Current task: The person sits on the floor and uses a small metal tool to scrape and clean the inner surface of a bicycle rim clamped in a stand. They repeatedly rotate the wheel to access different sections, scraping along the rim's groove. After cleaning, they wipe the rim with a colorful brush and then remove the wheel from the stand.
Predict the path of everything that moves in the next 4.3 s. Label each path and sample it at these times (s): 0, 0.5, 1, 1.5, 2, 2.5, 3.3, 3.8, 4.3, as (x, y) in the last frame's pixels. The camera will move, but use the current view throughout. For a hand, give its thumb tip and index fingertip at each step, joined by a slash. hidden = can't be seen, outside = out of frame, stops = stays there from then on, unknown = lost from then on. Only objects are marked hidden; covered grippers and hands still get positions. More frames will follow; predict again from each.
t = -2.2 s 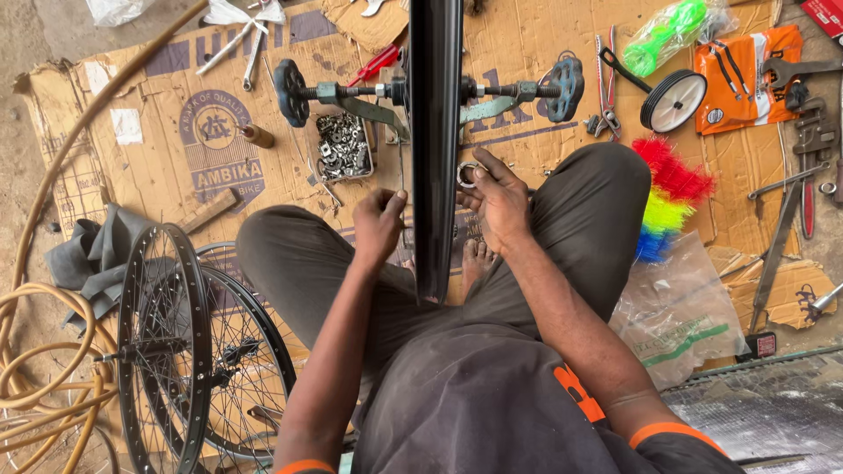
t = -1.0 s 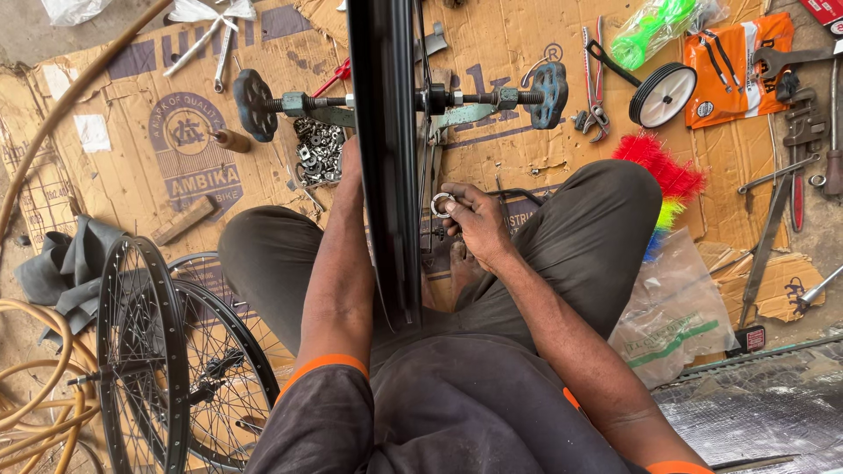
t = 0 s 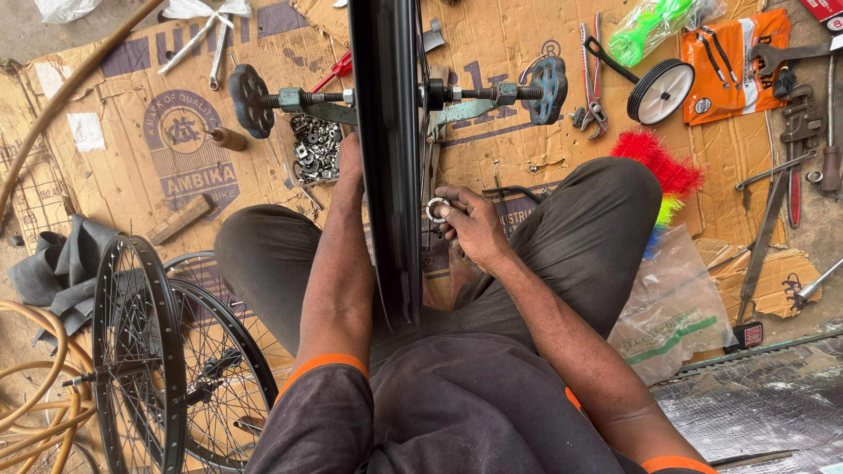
black spoked bicycle wheel: (390, 122) (388, 119) (400, 121) (396, 121) (396, 122) (396, 130) (394, 147) (401, 151) (400, 143)
small round metal spoke wrench: (437, 209) (444, 240) (434, 272) (433, 276) (433, 274) (441, 301) (433, 199) (434, 209) (430, 213)
left hand: (369, 125)/(373, 150) (367, 124)/(373, 146) (380, 137)/(382, 142) (377, 135)/(378, 144) (377, 137)/(379, 141) (370, 120)/(385, 142) (403, 218)/(405, 218) (413, 222)/(414, 221) (419, 224)/(419, 224)
right hand: (443, 209)/(438, 191) (449, 241)/(437, 231) (430, 308)/(429, 290) (421, 300)/(443, 299) (416, 296)/(444, 292) (417, 361)/(431, 322) (432, 203)/(436, 187) (428, 219)/(429, 208) (429, 222)/(425, 216)

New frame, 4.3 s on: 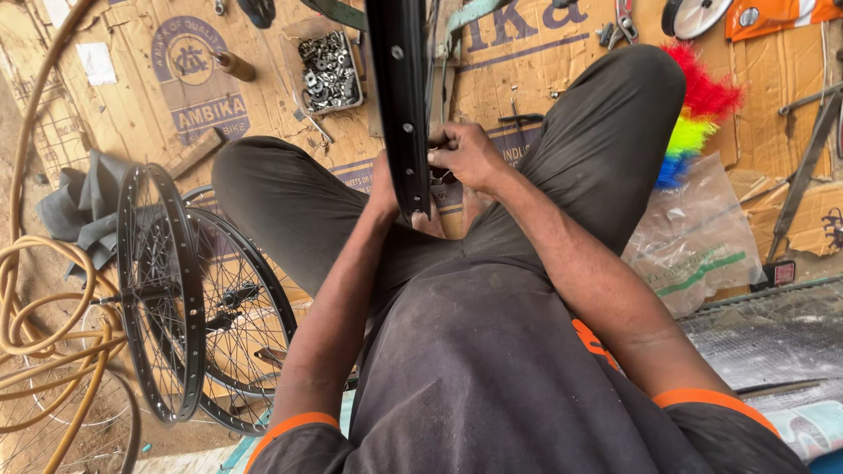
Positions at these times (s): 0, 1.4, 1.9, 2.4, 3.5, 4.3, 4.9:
black spoked bicycle wheel: (402, 72) (375, 27) (401, 18) (386, 36) (402, 25) (408, 38) (396, 24)
small round metal spoke wrench: (433, 147) hidden (454, 90) hidden (466, 96) hidden hidden
left hand: (423, 161)/(423, 162) (328, 138)/(358, 102) (397, 88)/(373, 13) (396, 115)/(375, 35) (388, 50)/(361, 16) (389, 59)/(356, 22) (375, 84)/(351, 37)
right hand: (432, 157)/(428, 151) (426, 143)/(360, 76) (404, 90)/(415, 69) (447, 118)/(404, 85) (434, 85)/(446, 69) (402, 80)/(441, 98) (389, 79)/(409, 58)

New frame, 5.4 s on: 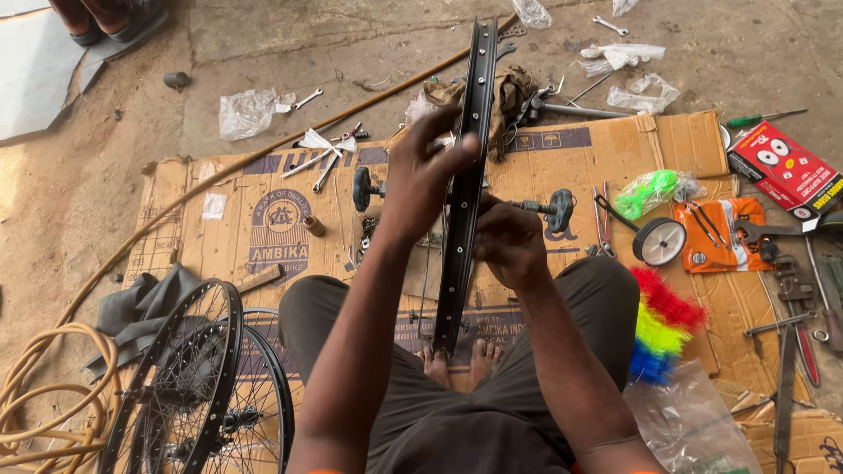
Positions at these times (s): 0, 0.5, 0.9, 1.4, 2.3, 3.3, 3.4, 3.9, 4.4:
black spoked bicycle wheel: (466, 188) (452, 198) (446, 203) (449, 228) (450, 230) (441, 230) stops
small round metal spoke wrench: hidden (537, 200) (504, 195) (479, 217) (492, 217) (489, 222) (489, 222) (493, 229) (484, 261)
right hand: (472, 249)/(476, 220) (553, 206)/(552, 198) (508, 208)/(513, 201) (478, 226)/(482, 219) (493, 224)/(495, 222) (489, 227)/(491, 225) (490, 227)/(492, 226) (495, 226)/(495, 225) (489, 267)/(485, 257)

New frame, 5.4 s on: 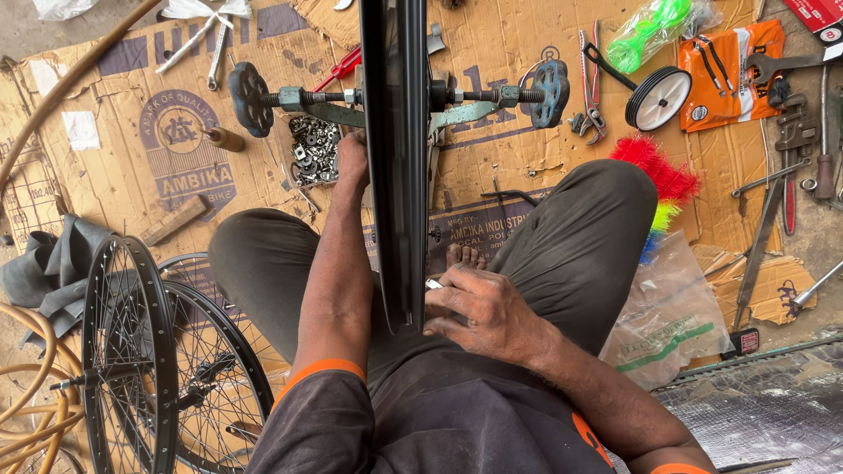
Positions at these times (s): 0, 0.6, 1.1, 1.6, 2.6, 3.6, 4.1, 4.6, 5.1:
black spoked bicycle wheel: (398, 125) (382, 96) (389, 97) (369, 124) (371, 138) (381, 133) (389, 131) (382, 130) (393, 119)
small round metal spoke wrench: (433, 284) (428, 294) (429, 303) (433, 280) (431, 289) (435, 306) (440, 302) (430, 291) (462, 220)
left hand: (376, 137)/(379, 145) (379, 153)/(384, 158) (379, 133)/(376, 137) (387, 133)/(391, 136) (393, 129)/(397, 132) (392, 134)/(395, 136) (391, 137)/(395, 139) (386, 139)/(390, 142) (398, 283)/(412, 276)
right hand: (425, 332)/(426, 302) (419, 355)/(425, 319) (416, 360)/(430, 321) (423, 335)/(429, 298) (423, 342)/(427, 308) (419, 358)/(432, 325) (414, 355)/(433, 316) (418, 329)/(422, 305) (468, 236)/(472, 215)

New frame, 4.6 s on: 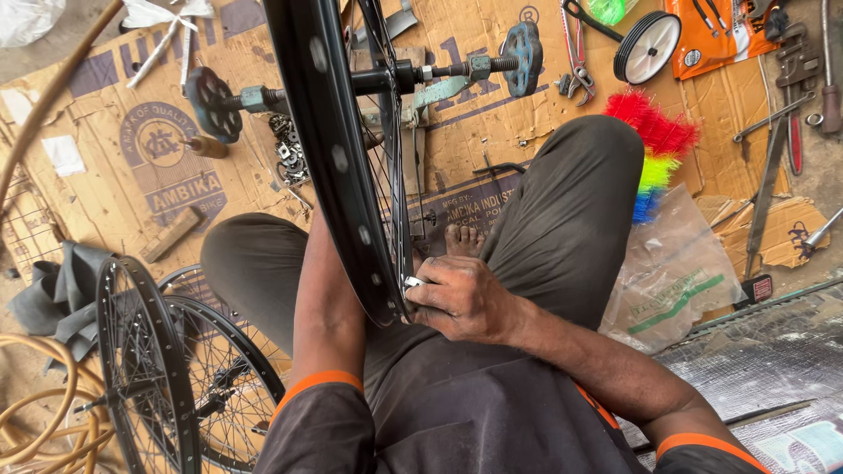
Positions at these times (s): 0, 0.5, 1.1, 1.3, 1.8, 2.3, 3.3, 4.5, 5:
black spoked bicycle wheel: (345, 125) (356, 113) (370, 157) (371, 161) (374, 142) (363, 139) (356, 158) (384, 169) (405, 164)
small round metal spoke wrench: (412, 283) (435, 208) (434, 208) (434, 208) (432, 208) hidden hidden hidden hidden
left hand: (364, 134)/(370, 136) (381, 279)/(397, 270) (384, 249)/(351, 193) (385, 234)/(342, 170) (380, 233)/(349, 171) (368, 203)/(345, 142) (364, 188)/(329, 134) (336, 126)/(275, 34) outside
right hand: (404, 322)/(406, 298) (443, 224)/(443, 202) (411, 192)/(396, 168) (400, 185)/(374, 158) (369, 196)/(402, 200) (402, 190)/(393, 163) (407, 152)/(375, 102) (423, 87)/(421, 68) (434, 124)/(412, 98)

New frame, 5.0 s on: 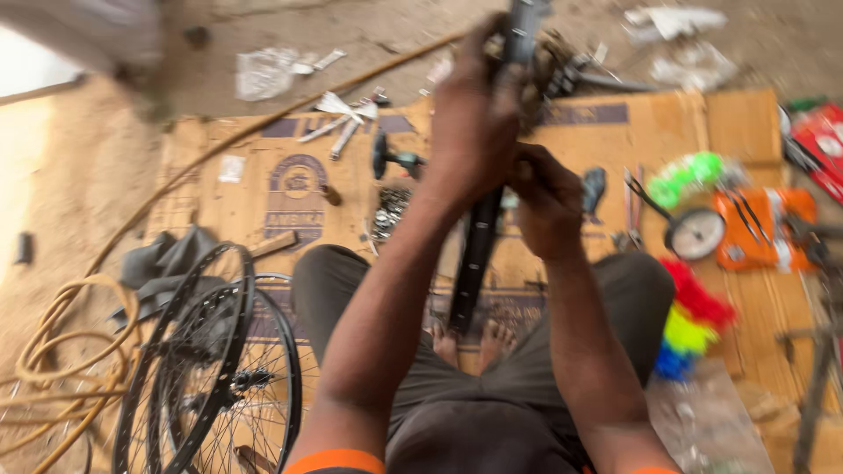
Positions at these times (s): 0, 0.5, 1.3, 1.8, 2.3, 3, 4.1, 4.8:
black spoked bicycle wheel: (494, 178) (480, 197) (501, 167) (497, 167) (505, 152) (476, 193) (482, 200) (484, 198)
small round metal spoke wrench: hidden hidden hidden hidden (534, 199) (491, 242) (495, 242) hidden
left hand: (515, 67)/(498, 15) (516, 68)/(496, 18) (513, 46)/(513, 7) (513, 64)/(515, 20) (511, 124)/(499, 71) (414, 262)/(418, 264) (430, 302)/(432, 300) (431, 315)/(434, 306)
right hand: (516, 173)/(507, 155) (501, 191)/(503, 153) (508, 172)/(500, 144) (495, 162)/(511, 170) (542, 198)/(537, 191) (480, 246)/(486, 248) (483, 244)/(488, 250) (487, 244)/(488, 251)

